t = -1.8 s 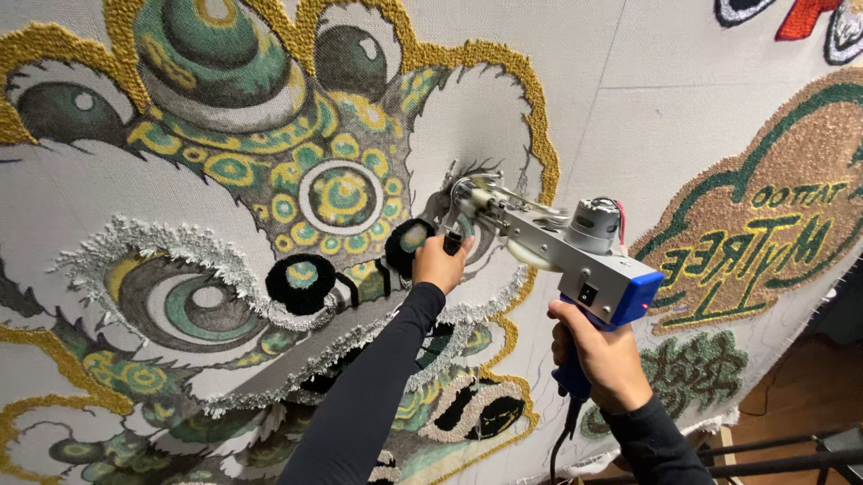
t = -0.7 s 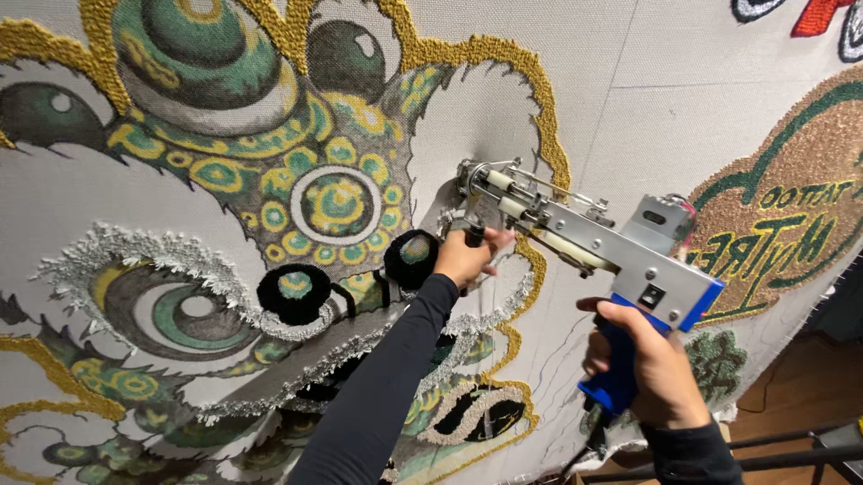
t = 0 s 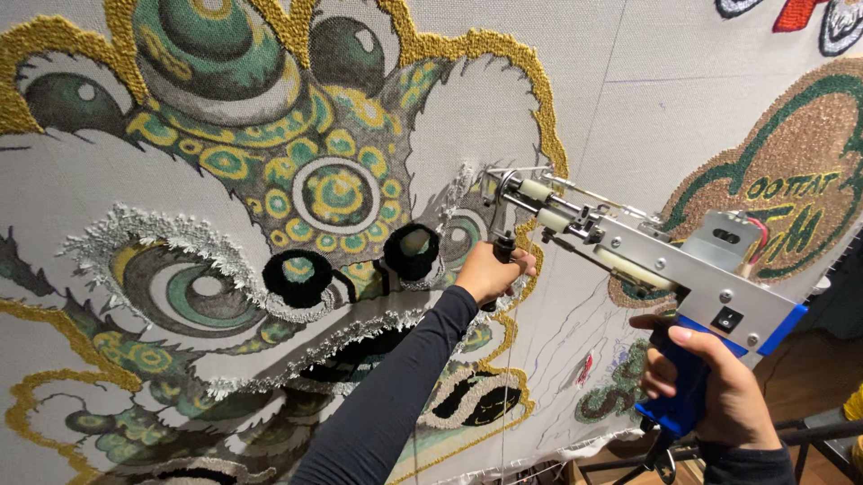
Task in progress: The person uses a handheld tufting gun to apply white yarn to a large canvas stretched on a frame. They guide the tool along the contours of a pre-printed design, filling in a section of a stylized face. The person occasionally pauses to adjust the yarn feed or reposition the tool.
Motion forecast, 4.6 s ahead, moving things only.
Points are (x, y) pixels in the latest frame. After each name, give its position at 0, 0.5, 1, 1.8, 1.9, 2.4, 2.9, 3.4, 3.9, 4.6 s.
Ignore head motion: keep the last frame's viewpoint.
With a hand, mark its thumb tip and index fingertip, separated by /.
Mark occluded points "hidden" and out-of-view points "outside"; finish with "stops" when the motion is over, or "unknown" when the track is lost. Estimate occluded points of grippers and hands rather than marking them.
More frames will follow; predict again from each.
silver and blue tufting gun: (650, 259) (627, 268) (609, 255) (585, 242) (583, 242) (594, 236) (641, 245) (646, 260) (626, 257) (580, 245)
white yarn strand: (504, 384) (486, 394) (491, 376) hidden hidden hidden (504, 366) (522, 377) (491, 376) (484, 358)
left hand: (528, 261)/(531, 267) (524, 274)/(519, 277) (512, 259)/(500, 266) (496, 233)/(490, 235) (496, 233)/(488, 235) (501, 228)/(491, 230) (531, 241)/(529, 245) (530, 264)/(531, 269) (523, 265)/(516, 263) (496, 240)/(489, 233)
right hand: (677, 332)/(643, 331) (649, 332)/(617, 333) (615, 312)/(598, 316) (575, 295)/(563, 306) (575, 293)/(565, 307) (586, 291)/(570, 303) (666, 313)/(630, 312) (668, 323)/(648, 334) (645, 317)/(608, 320) (572, 296)/(569, 304)

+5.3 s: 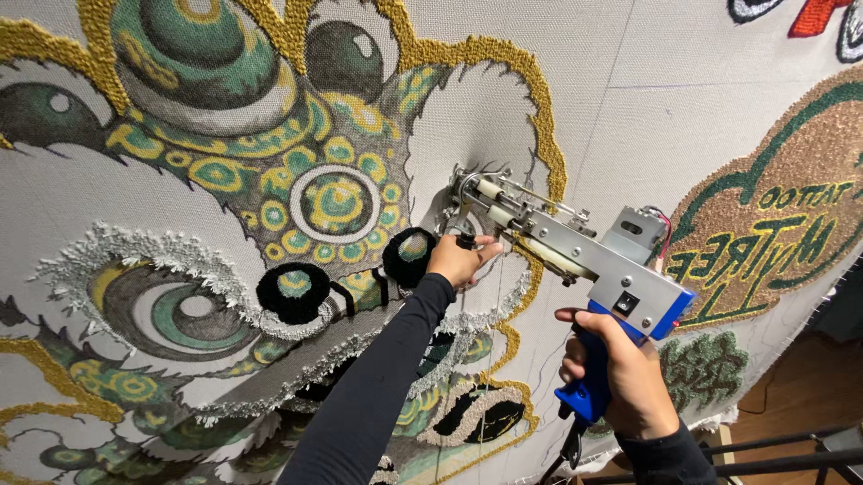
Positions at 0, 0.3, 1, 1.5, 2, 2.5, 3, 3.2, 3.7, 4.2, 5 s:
silver and blue tufting gun: (591, 256) (589, 255) (597, 233) (626, 225) (689, 244) (660, 274) (641, 270) (634, 266) (585, 259) (590, 249) (597, 240)
white yarn strand: (494, 350) (489, 347) hidden hidden (534, 381) (529, 396) (511, 387) (507, 384) (495, 377) hidden hidden
left hand: (499, 249)/(491, 242) (495, 242)/(485, 246) (507, 222)/(498, 221) (516, 213)/(519, 210) (559, 246)/(558, 250) (540, 277)/(538, 284) (531, 275)/(524, 281) (526, 271)/(520, 275) (498, 250)/(494, 252) (498, 237)/(495, 239) (501, 225)/(494, 233)
right hand: (583, 318)/(561, 320) (583, 309)/(563, 322) (593, 297)/(581, 310) (629, 293)/(600, 289) (717, 329)/(685, 326) (683, 351)/(642, 343) (662, 338)/(661, 362) (652, 332)/(651, 356) (579, 316)/(569, 326) (580, 306)/(569, 319) (589, 297)/(574, 309)

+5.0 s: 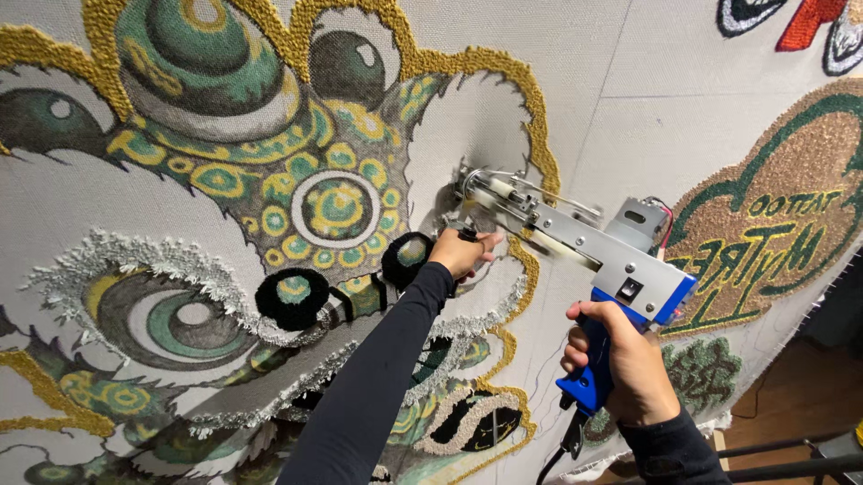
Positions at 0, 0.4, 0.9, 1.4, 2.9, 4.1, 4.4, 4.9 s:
silver and blue tufting gun: (593, 249) (599, 243) (613, 240) (672, 254) (600, 261) (597, 253) (602, 248) (607, 233)
white yarn strand: hidden hidden hidden (542, 371) (509, 383) hidden hidden hidden
left hand: (497, 235)/(490, 243) (503, 229)/(498, 234) (517, 230)/(509, 231) (551, 254)/(549, 259) (504, 266)/(497, 271) (499, 246)/(494, 248) (500, 242)/(497, 244) (506, 229)/(500, 232)
right hand: (588, 307)/(573, 318) (596, 303)/(578, 312) (616, 304)/(589, 303) (703, 330)/(656, 317) (606, 323)/(606, 341) (595, 312)/(582, 323) (598, 309)/(581, 318) (607, 300)/(593, 309)

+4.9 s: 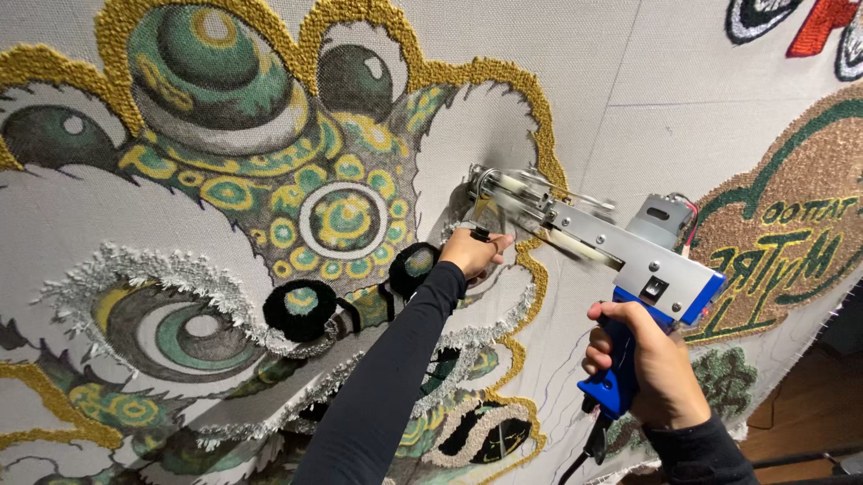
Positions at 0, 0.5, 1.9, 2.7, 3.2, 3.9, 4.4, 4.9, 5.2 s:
silver and blue tufting gun: (610, 242) (644, 244) (662, 268) (597, 259) (653, 280) (644, 328) (638, 382) (505, 390) (435, 396)
white yarn strand: hidden hidden (536, 407) (501, 382) (546, 396) (529, 387) (549, 430) outside (686, 469)
left hand: (509, 238)/(504, 241) (533, 242)/(531, 233) (539, 288)/(542, 291) (511, 257)/(507, 257) (540, 280)/(546, 276) (534, 321)/(527, 315) (516, 368)/(511, 366) (425, 411)/(423, 411) (369, 426)/(363, 434)
right hand: (610, 310)/(596, 320) (653, 313)/(620, 306) (697, 345)/(651, 337) (598, 320)/(581, 324) (679, 347)/(650, 341) (681, 393)/(666, 366) (599, 460)/(571, 450) outside outside

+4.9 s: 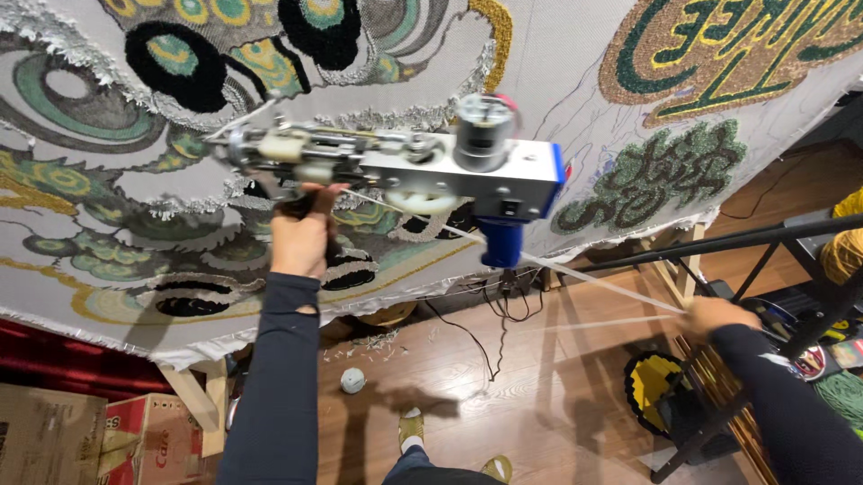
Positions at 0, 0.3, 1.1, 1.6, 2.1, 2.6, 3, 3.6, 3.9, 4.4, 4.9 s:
silver and blue tufting gun: (425, 172) (347, 178) (318, 215) (412, 195) (461, 195) (484, 218) (480, 226) (500, 237) (499, 241) (529, 235) (601, 236)
white yarn strand: (580, 275) (612, 255) (619, 197) (442, 301) (470, 296) (491, 314) (500, 322) (522, 339) (498, 316) (495, 330) (509, 322)
left hand: (328, 190)/(329, 190) (267, 203)/(262, 211) (241, 236)/(233, 231) (324, 213)/(321, 214) (362, 207)/(356, 206) (376, 236)/(371, 227) (379, 245)/(374, 237) (400, 251)/(393, 243) (395, 263)/(390, 245) (433, 250)/(424, 249) (498, 246)/(496, 246)
right hand: (672, 323)/(691, 325) (757, 303)/(777, 304) (696, 154)/(700, 156) (616, 180)/(622, 188) (628, 200)/(625, 200) (671, 195)/(662, 196) (670, 210)/(660, 211) (687, 207)/(681, 204) (687, 179)/(681, 173) (642, 217)/(644, 188) (648, 274)/(630, 262)

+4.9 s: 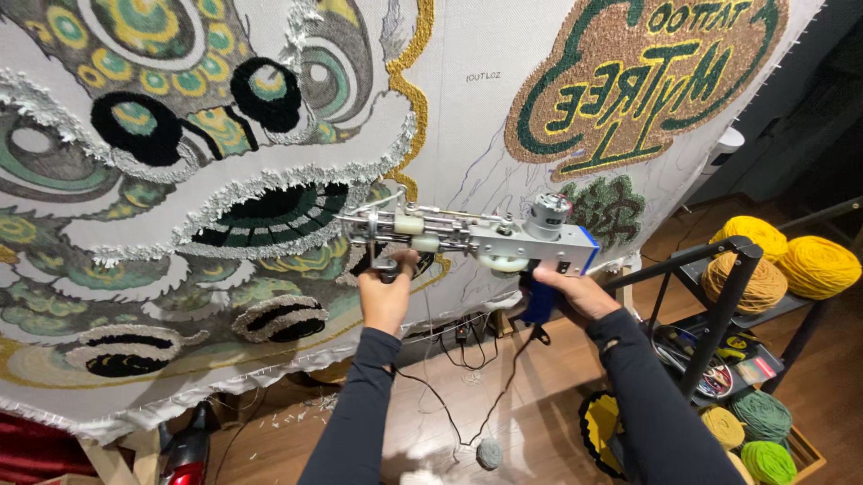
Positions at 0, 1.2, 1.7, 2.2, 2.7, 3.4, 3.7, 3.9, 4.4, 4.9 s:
silver and blue tufting gun: (499, 242) (487, 202) (475, 193) (487, 149) (484, 90) (471, 86) (447, 70) (439, 67) (396, 65) (390, 56)
white yarn strand: (427, 323) (385, 304) (369, 295) (367, 267) (359, 231) (348, 222) (344, 217) (344, 217) (325, 206) (311, 188)
left hand: (412, 255)/(412, 257) (392, 208)/(397, 213) (381, 198)/(388, 207) (390, 159)/(391, 168) (370, 102)/(367, 105) (358, 89)/(356, 102) (356, 85)/(351, 97) (352, 80)/(350, 94) (323, 56)/(319, 84) (315, 45)/(308, 76)
right hand: (542, 273)/(531, 266) (513, 247)/(514, 246) (502, 239)/(502, 241) (511, 202)/(501, 209) (475, 146)/(460, 157) unknown

